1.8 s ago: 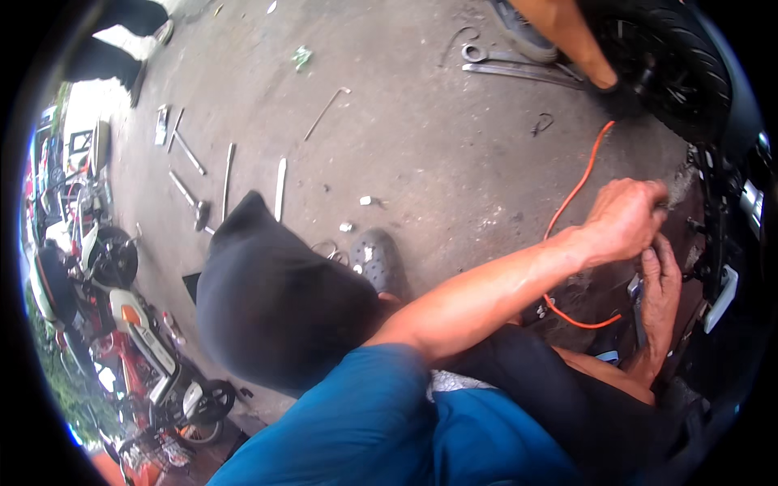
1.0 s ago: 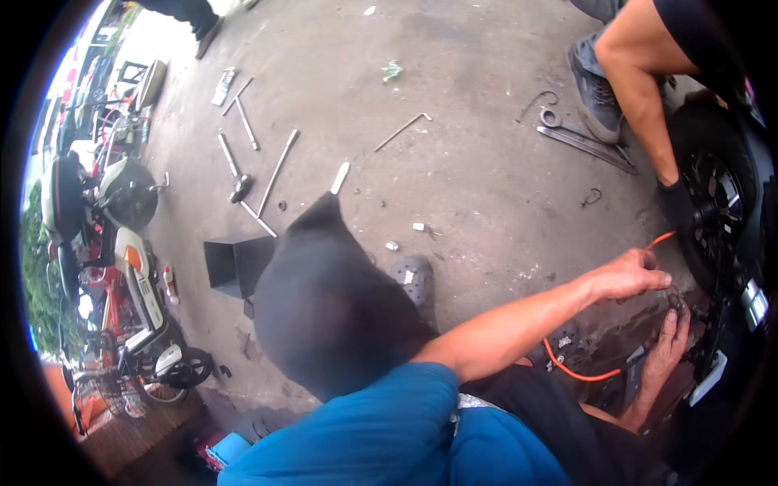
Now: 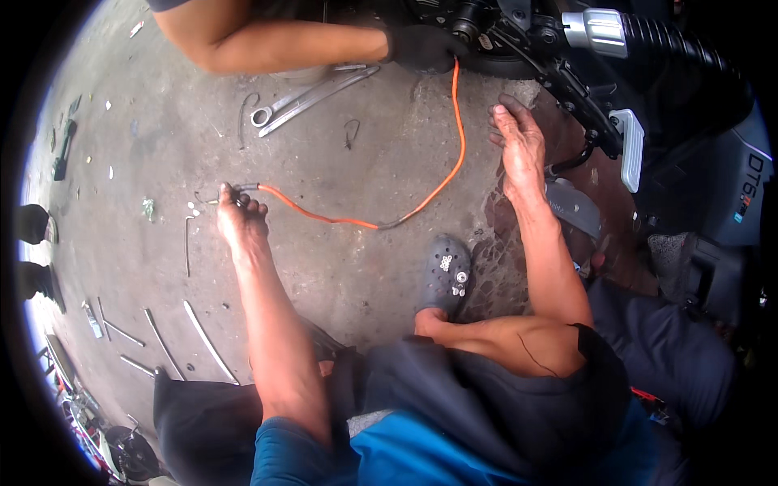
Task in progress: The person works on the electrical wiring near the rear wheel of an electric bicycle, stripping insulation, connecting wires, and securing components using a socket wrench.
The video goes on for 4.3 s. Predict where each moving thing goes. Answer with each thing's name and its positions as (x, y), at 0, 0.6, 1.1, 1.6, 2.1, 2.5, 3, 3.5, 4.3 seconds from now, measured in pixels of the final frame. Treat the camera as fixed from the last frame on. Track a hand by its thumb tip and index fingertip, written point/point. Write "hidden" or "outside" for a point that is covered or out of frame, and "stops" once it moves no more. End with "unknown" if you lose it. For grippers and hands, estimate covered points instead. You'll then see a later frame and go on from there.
orange motor cable: (389, 225) (375, 233) stops
small metal axle plate with hole: hidden hidden hidden hidden hidden (325, 111) (325, 111) (333, 118) (350, 133)
T-handle socket wrench: hidden hidden (297, 46) (297, 46) (297, 46) (297, 46) (315, 124) (290, 152) (290, 152)
left hand: (223, 184)/(235, 187) (242, 229)/(245, 227) (282, 240)/(269, 232) (263, 228)/(248, 226) (258, 187)/(252, 182) (313, 151)/(307, 146) (321, 140)/(318, 132) (333, 131)/(329, 129) (347, 144)/(345, 137)
right hand: (499, 108)/(497, 101) (484, 234)/(486, 227) (460, 197)/(461, 186) (440, 175)/(444, 159) (442, 172)/(444, 154) (476, 203)/(477, 187) (490, 219)/(490, 210) (464, 214)/(464, 199) (460, 152)/(464, 138)

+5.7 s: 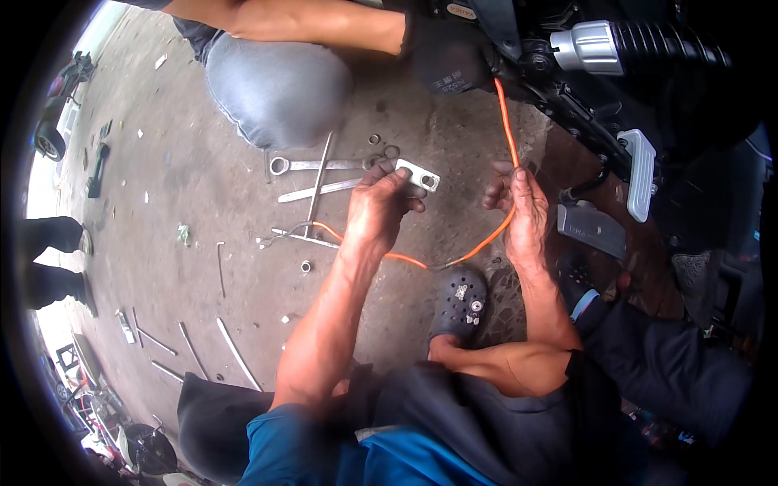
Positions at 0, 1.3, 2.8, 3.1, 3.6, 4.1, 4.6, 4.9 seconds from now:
orange motor cable: (440, 266) (477, 238) (423, 254) (417, 255) (416, 257) (415, 254) (416, 256) (417, 262)
small metal axle plate with hole: (417, 176) (233, 280) (199, 269) (204, 267) (212, 270) stops
left hand: (401, 169)/(404, 166) (241, 280)/(245, 275) (206, 273)/(219, 264) (213, 272)/(222, 262) (221, 271)/(233, 262) stops
right hand: (519, 173)/(498, 168) (277, 236)/(276, 224) (247, 255)/(244, 238) (240, 260)/(238, 248) (244, 261)/(241, 250) (248, 258)/(245, 250) (244, 261)/(250, 252) (249, 259)/(245, 248)

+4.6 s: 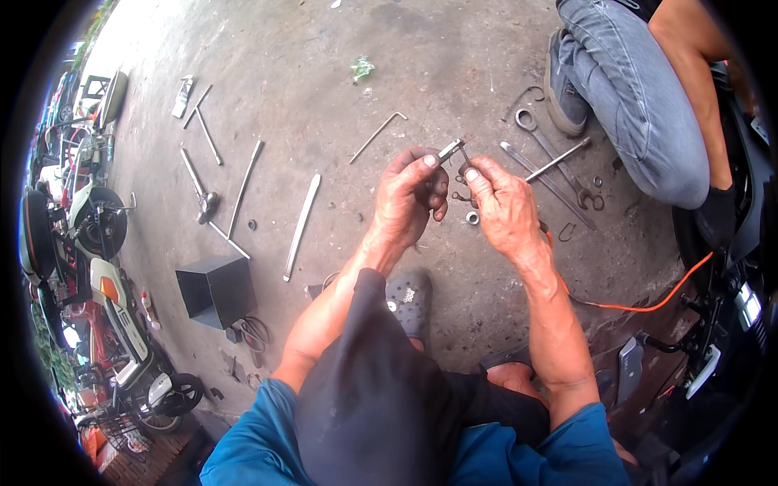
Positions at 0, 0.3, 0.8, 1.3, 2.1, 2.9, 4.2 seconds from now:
orange motor cable: (581, 301) (581, 307) (580, 303) (583, 309) (587, 310) (581, 307) (599, 304)
small metal axle plate with hole: (450, 149) (457, 153) (456, 152) (469, 166) (461, 167) (469, 165) (470, 177)
left hand: (431, 156)/(438, 159) (444, 157)/(444, 161) (437, 157)/(442, 161) (451, 169)/(452, 170) (446, 173)/(447, 175) (454, 173)/(453, 173) (453, 182)/(456, 184)
right hand: (472, 172)/(470, 166) (479, 177)/(475, 160) (475, 169)/(473, 165) (476, 173)/(474, 176) (486, 190)/(487, 180) (480, 184)/(487, 171) (498, 217)/(496, 190)

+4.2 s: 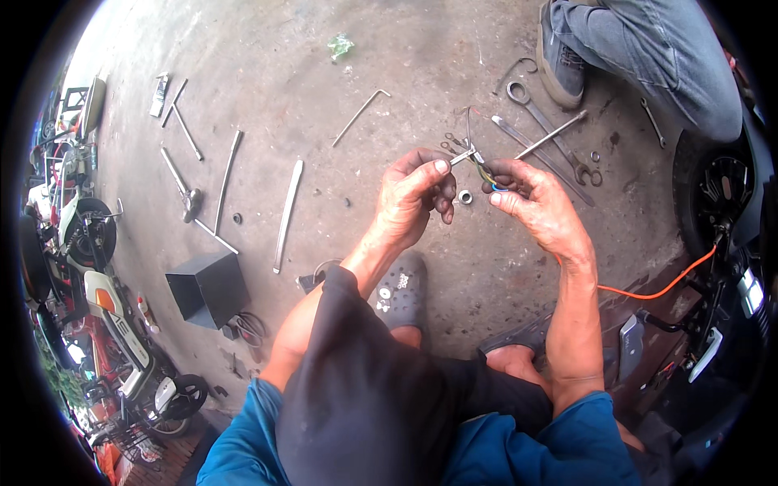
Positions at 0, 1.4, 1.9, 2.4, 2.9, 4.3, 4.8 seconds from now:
orange motor cable: (603, 289) (602, 296) (600, 280) (594, 308) (606, 309) (498, 272) (535, 277)
small metal axle plate with hole: (461, 157) (465, 168) (467, 170) (468, 179) (486, 174) hidden hidden
left hand: (443, 162)/(446, 164) (449, 175)/(452, 176) (466, 181)/(458, 168) (466, 186)/(463, 178) (479, 185)/(480, 180) unknown
right hand: (493, 198)/(489, 169) (479, 173)/(481, 179) (492, 173)/(489, 178) (491, 185)/(482, 169) (490, 174)/(485, 171) (512, 275)/(526, 242) (586, 290)/(596, 270)

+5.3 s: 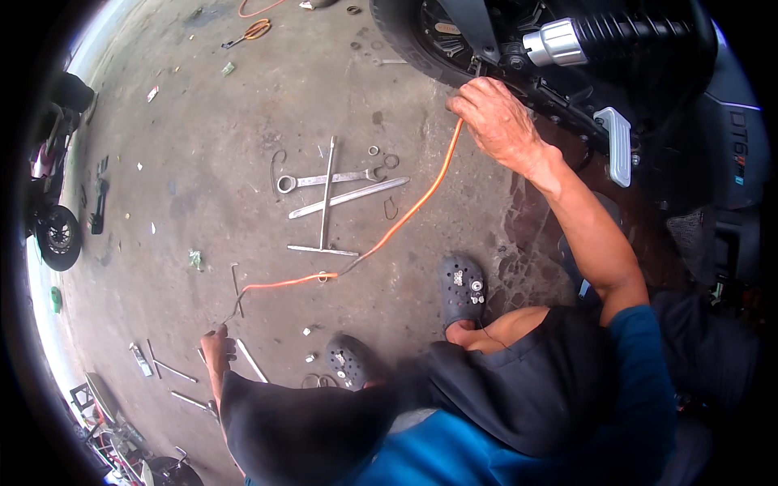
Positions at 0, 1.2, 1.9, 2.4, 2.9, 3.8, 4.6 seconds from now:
orange motor cable: (353, 264) (432, 240) (433, 238) (432, 238) (432, 242) (409, 249) (409, 249)
small metal axle plate with hole: hidden (494, 99) (499, 81) (493, 82) (490, 77) hidden (498, 71)
left hand: (216, 323)/(219, 330) (478, 86)/(482, 96) (476, 74)/(477, 79) (478, 78)/(474, 75) (475, 75)/(477, 77) (482, 60)/(484, 63) (248, 251)/(247, 248)
right hand: (471, 116)/(458, 106) (507, 129)/(512, 118) (516, 98)/(499, 90) (519, 84)/(495, 82) (517, 85)/(495, 83) (515, 83)/(492, 79) (533, 155)/(531, 158)

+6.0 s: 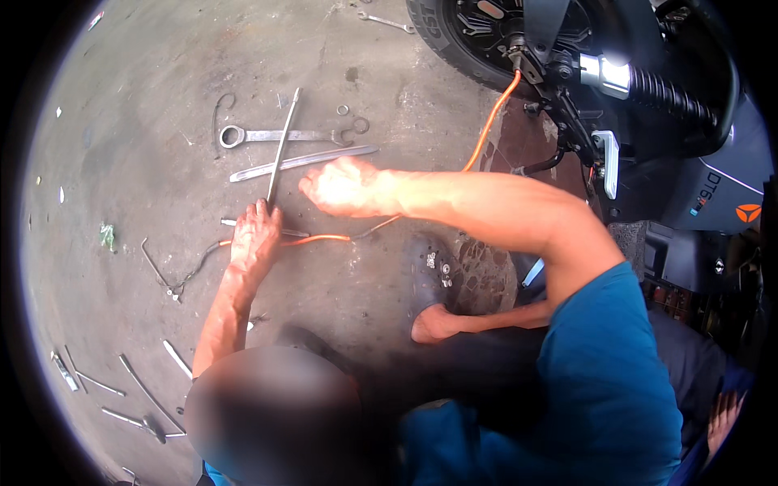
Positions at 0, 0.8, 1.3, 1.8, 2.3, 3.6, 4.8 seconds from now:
T-handle socket wrench: (281, 152) (372, 165) (478, 161) (446, 176) (465, 189) (478, 200) (177, 378)
small metal nut: hidden (499, 120) (515, 122) hidden hidden hidden hidden
left hand: (268, 231)/(273, 213) (230, 245)/(213, 232) (373, 233)/(346, 231) (365, 242)/(347, 238) (411, 271)/(392, 257) (433, 262)/(434, 256) (214, 413)/(214, 395)
right hand: (326, 199)/(324, 189) (512, 124)/(499, 121) (530, 126)/(516, 120) (520, 125)/(506, 120) (525, 125)/(511, 119) (541, 130)/(527, 121) (466, 51)/(444, 48)

